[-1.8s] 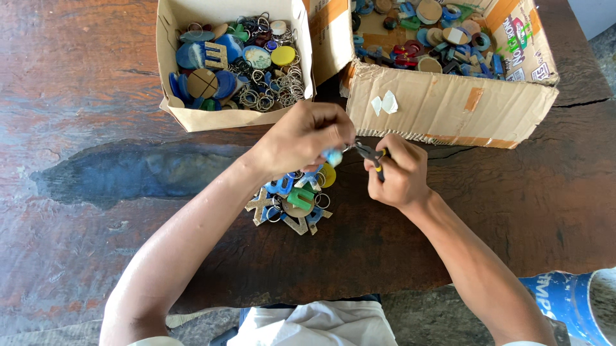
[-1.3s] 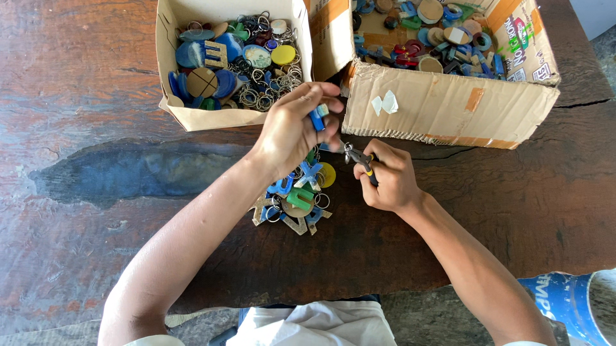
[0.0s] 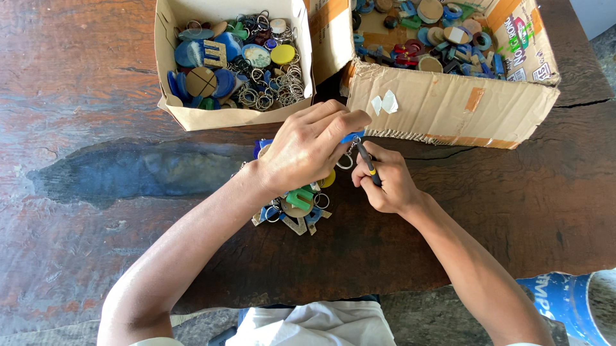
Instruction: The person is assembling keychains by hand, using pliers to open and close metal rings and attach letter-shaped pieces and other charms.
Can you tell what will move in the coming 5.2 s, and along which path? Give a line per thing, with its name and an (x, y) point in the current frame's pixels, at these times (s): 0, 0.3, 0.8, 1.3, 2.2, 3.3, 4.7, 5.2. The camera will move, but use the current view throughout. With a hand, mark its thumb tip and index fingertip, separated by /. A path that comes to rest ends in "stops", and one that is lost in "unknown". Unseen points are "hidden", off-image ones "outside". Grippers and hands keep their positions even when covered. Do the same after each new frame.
black and yellow needle-nose pliers: (368, 161) (369, 158) (375, 147) stops
blue resin letter keychain: (352, 137) (351, 145) (355, 136) (348, 150) (354, 145) (359, 147) (351, 152) (353, 157)
left hand: (355, 132)/(364, 123) (351, 132)/(364, 124) (352, 126)/(362, 115) (343, 140)/(347, 134) (352, 133)/(352, 128) (354, 134)/(354, 130) (348, 136)/(351, 137) (350, 142)/(350, 145)
right hand: (363, 171)/(359, 185) (363, 170)/(358, 184) (381, 150)/(375, 163) (380, 144)/(382, 160) (373, 157)/(375, 161) (370, 164)/(361, 161) (371, 163)/(365, 159) (378, 162)/(379, 160)

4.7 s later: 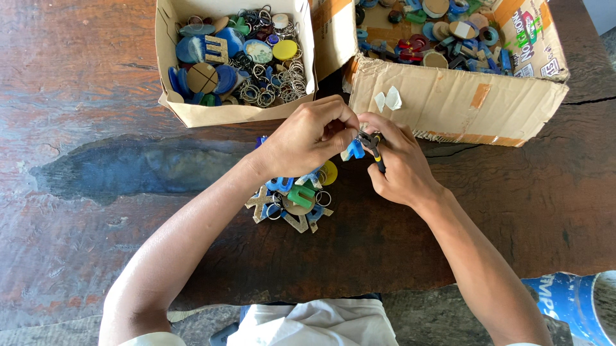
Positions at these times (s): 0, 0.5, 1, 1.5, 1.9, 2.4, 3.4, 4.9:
black and yellow needle-nose pliers: (372, 147) (376, 146) (374, 147) (372, 147) (372, 147) (378, 146) (378, 163) (371, 154)
blue resin letter keychain: (353, 149) (355, 154) (353, 155) (351, 159) (352, 158) (347, 155) (364, 159) (360, 146)
left hand: (350, 132)/(353, 133) (352, 139)/(352, 141) (350, 138)/(354, 143) (346, 139)/(351, 146) (344, 139)/(350, 146) (343, 136)/(341, 138) (365, 144)/(362, 140) (354, 130)/(350, 129)
right hand: (373, 160)/(367, 156) (381, 159)/(382, 157) (376, 162)/(383, 157) (378, 161)/(378, 153) (378, 161)/(378, 156) (376, 161)/(351, 143) (374, 165)/(376, 171) (364, 178)/(359, 167)

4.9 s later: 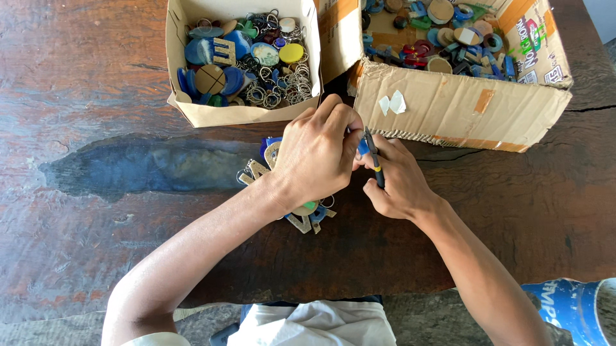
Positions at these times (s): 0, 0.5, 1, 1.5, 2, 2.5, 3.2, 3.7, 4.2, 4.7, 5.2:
black and yellow needle-nose pliers: (374, 157) (376, 156) (376, 160) (379, 151) (371, 152) (366, 150) stops
blue resin letter keychain: (363, 148) (361, 145) (359, 150) (337, 140) stops
left hand: (358, 133)/(354, 131) (355, 132)/(353, 131) (350, 138)/(347, 134) (304, 152)/(297, 161) (281, 74)/(287, 67) (304, 73)/(308, 77) (291, 73)/(296, 82) (306, 56)/(300, 61) (293, 61)/(310, 48) (278, 77)/(300, 68) (300, 56)/(304, 64)
right hand: (367, 181)/(362, 169) (373, 174)/(369, 183) (368, 176)/(351, 171) (369, 166)/(350, 148) (358, 160)/(343, 146) (351, 156)/(340, 148) (350, 157)/(339, 148) stops

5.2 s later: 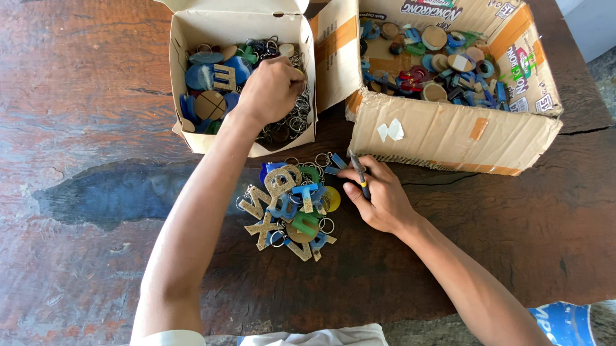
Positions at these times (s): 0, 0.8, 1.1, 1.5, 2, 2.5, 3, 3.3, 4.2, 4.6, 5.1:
black and yellow needle-nose pliers: (360, 175) (361, 175) (360, 176) (361, 174) (342, 185) (340, 187) (344, 194) (339, 183) (415, 160) (422, 162) (404, 167)
red resin letter N: (412, 80) (412, 80) (412, 80) (412, 80) (412, 80) (412, 80) (407, 82) (450, 62) (407, 137) (352, 145) (344, 180)
metal key ring with short chain: hidden (300, 84) (297, 63) (300, 77) (326, 68) hidden hidden hidden (381, 168) (367, 167) (352, 196)
left hand: (299, 82)/(303, 89) (296, 76)/(307, 73) (287, 72)/(297, 65) (295, 76)/(302, 74) (336, 52)/(346, 53) (431, 55)/(438, 59) (405, 76)/(401, 71) (458, 51)/(434, 52) (397, 137)/(396, 142) (347, 137)/(354, 145) (351, 188)/(359, 174)
right hand: (347, 186)/(340, 175) (347, 185)/(340, 173) (346, 186)/(340, 174) (347, 184)/(340, 173) (335, 194)/(338, 186) (334, 197)/(337, 186) (337, 195)/(346, 198) (337, 193)/(335, 184) (360, 178)/(365, 169) (369, 173)/(371, 167) (358, 185)/(360, 181)

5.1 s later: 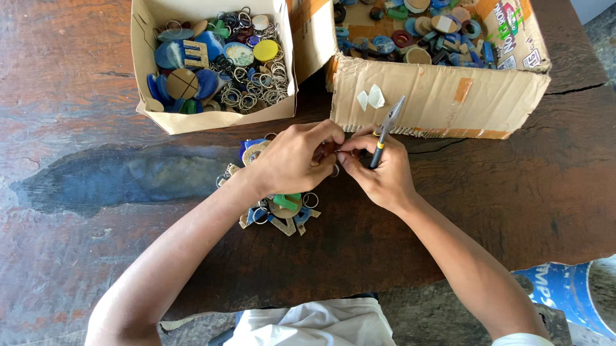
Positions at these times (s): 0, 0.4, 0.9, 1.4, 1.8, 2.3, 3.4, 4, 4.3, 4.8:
black and yellow needle-nose pliers: (385, 133) (383, 132) (345, 145) (343, 152) (346, 150) (333, 172) (338, 161) (355, 146) (358, 139) (355, 152)
red resin letter N: (325, 151) (319, 154) (298, 125) (299, 130) (299, 129) (292, 128) (297, 131) (325, 159) (331, 190) (331, 190)
metal key ring with short chain: (334, 166) (334, 159) (325, 131) (321, 146) (319, 152) (305, 171) (313, 147) (300, 139) (327, 188) (327, 188)
left hand: (332, 158)/(339, 143) (330, 158)/(332, 152) (321, 124)/(326, 122) (320, 129)/(323, 132) (320, 134)/(319, 140) (296, 110)/(302, 96) (307, 108)/(294, 96) (327, 128)/(333, 120) (322, 134)/(329, 128) (325, 151)/(327, 146)
right hand: (339, 155)/(342, 151) (338, 157)/(340, 152) (342, 161)/(327, 140) (348, 165)/(339, 176) (355, 154)/(360, 166) (337, 173)/(346, 185) (337, 172)/(330, 186) (357, 154)/(345, 163) (358, 152)/(346, 157) (345, 193)/(343, 170)

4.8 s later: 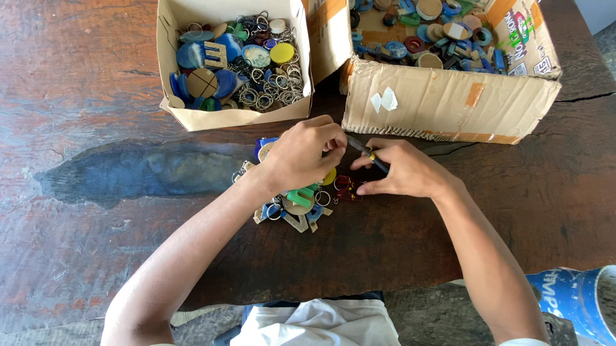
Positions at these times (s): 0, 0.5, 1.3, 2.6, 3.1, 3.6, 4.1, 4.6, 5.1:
black and yellow needle-nose pliers: (367, 153) (368, 141) (396, 122) (335, 184) (408, 129) (409, 131) (410, 130) (407, 129) (407, 149)
red resin letter N: (345, 188) (344, 178) (343, 154) (309, 124) (340, 149) (342, 150) (340, 150) (341, 150) (356, 158)
metal key ring with short chain: (341, 185) (341, 185) (341, 185) (332, 196) (360, 157) (355, 161) (354, 158) (356, 154) (360, 149)
left hand: (338, 150)/(340, 145) (344, 165)/(339, 154) (349, 150)/(353, 145) (308, 111)/(323, 109) (338, 144)/(350, 138) (342, 146)/(354, 139) (338, 144)/(350, 138) (340, 145)/(351, 138) (354, 153)/(355, 146)
right hand: (356, 192)/(354, 170) (353, 178)/(354, 167) (363, 150)/(364, 146) (338, 202)/(339, 202) (362, 159)/(361, 152) (364, 155)/(365, 150) (364, 154)/(365, 150) (362, 148)/(365, 145) (361, 149)/(367, 146)

